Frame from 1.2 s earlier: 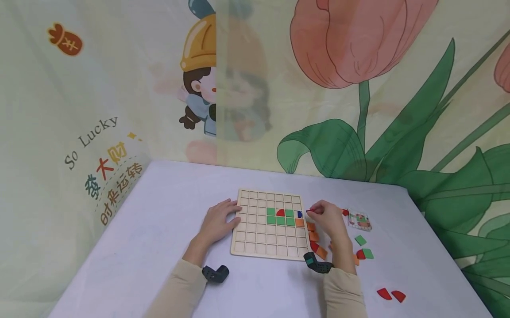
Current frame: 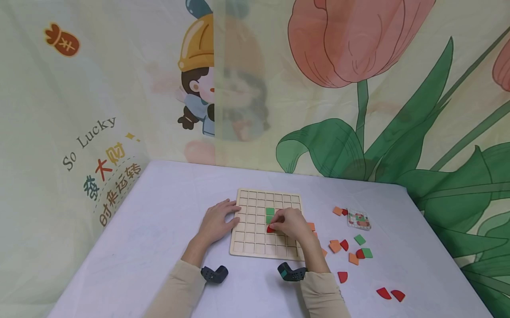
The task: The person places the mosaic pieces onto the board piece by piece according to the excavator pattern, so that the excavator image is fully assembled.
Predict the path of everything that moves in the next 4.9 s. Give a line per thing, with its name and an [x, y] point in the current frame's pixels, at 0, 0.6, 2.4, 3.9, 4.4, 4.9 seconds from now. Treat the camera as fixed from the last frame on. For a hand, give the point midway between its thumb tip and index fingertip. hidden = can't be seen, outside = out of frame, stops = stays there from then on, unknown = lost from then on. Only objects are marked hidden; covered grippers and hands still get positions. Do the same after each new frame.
orange square tile: [312, 226] [312, 226] [312, 225] [281, 229] stops
right hand: [269, 227] [268, 230] [311, 227] [280, 230] [303, 230] [320, 240]

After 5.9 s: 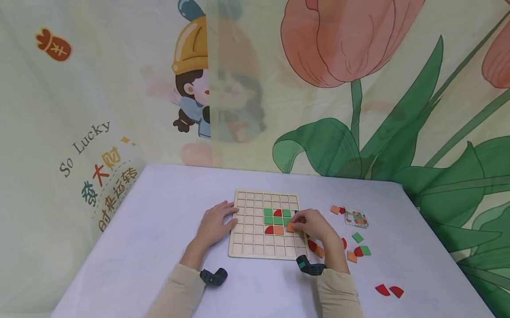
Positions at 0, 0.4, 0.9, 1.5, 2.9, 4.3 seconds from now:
red quarter-circle tile: hidden hidden hidden [309, 230] [298, 230] [298, 232]
right hand: [291, 227] [287, 230] [293, 226] [306, 232] [297, 230] [324, 212]

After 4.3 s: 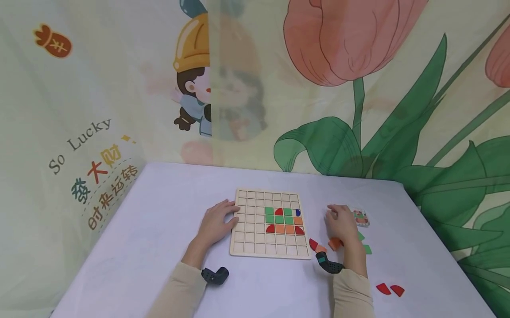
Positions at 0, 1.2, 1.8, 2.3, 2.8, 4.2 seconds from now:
red quarter-circle tile: hidden [342, 209] [343, 219] [342, 223] [343, 223] [300, 238]
right hand: [325, 211] [344, 214] [341, 220] [340, 227] [339, 226] [298, 238]

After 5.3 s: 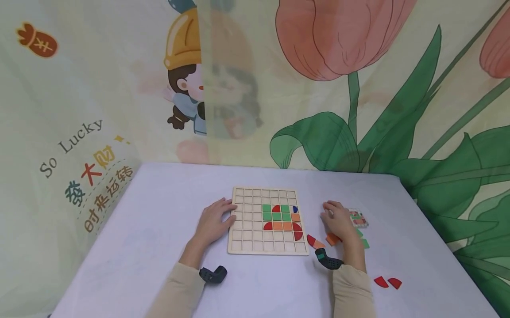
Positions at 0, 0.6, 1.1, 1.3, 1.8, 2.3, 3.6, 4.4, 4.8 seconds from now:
orange square tile: [328, 210] [329, 213] [325, 217] [319, 219] [288, 232] stops
orange square tile: [331, 239] [331, 239] [331, 239] [331, 239] hidden hidden [294, 227] [279, 234] [278, 235]
right hand: [323, 209] [326, 211] [324, 219] [317, 220] [287, 233] [288, 233] [296, 230] [280, 234] [307, 221]

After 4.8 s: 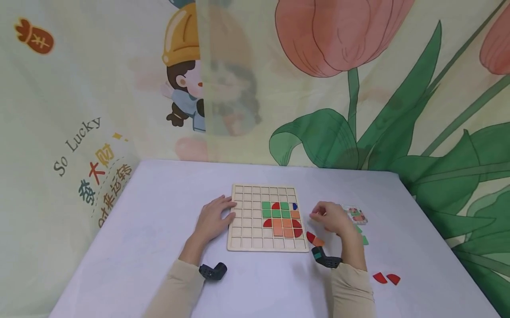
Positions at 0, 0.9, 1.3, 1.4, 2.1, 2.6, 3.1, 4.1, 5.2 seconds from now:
red quarter-circle tile: [340, 234] [340, 234] [340, 232] [340, 231] [339, 227] [327, 216] [289, 220] [268, 231] [269, 232]
right hand: [306, 219] [282, 228] [330, 228] [336, 233] [334, 233] [322, 217] [287, 221] [267, 231] unknown

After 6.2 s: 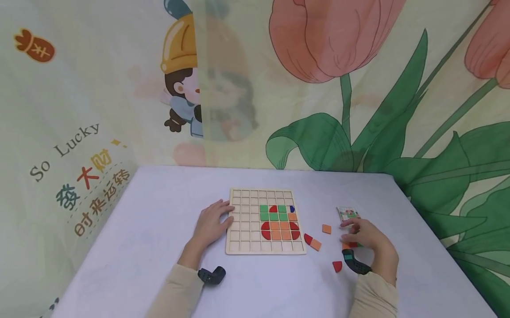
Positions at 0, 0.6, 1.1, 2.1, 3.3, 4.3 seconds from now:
orange square tile: [327, 229] [324, 226] [292, 206] [255, 209] stops
red quarter-circle tile: [308, 238] [308, 238] [308, 238] [308, 238] [307, 237] [281, 203]
right hand: [342, 235] [321, 228] [290, 205] [254, 208] [303, 240] [279, 204]

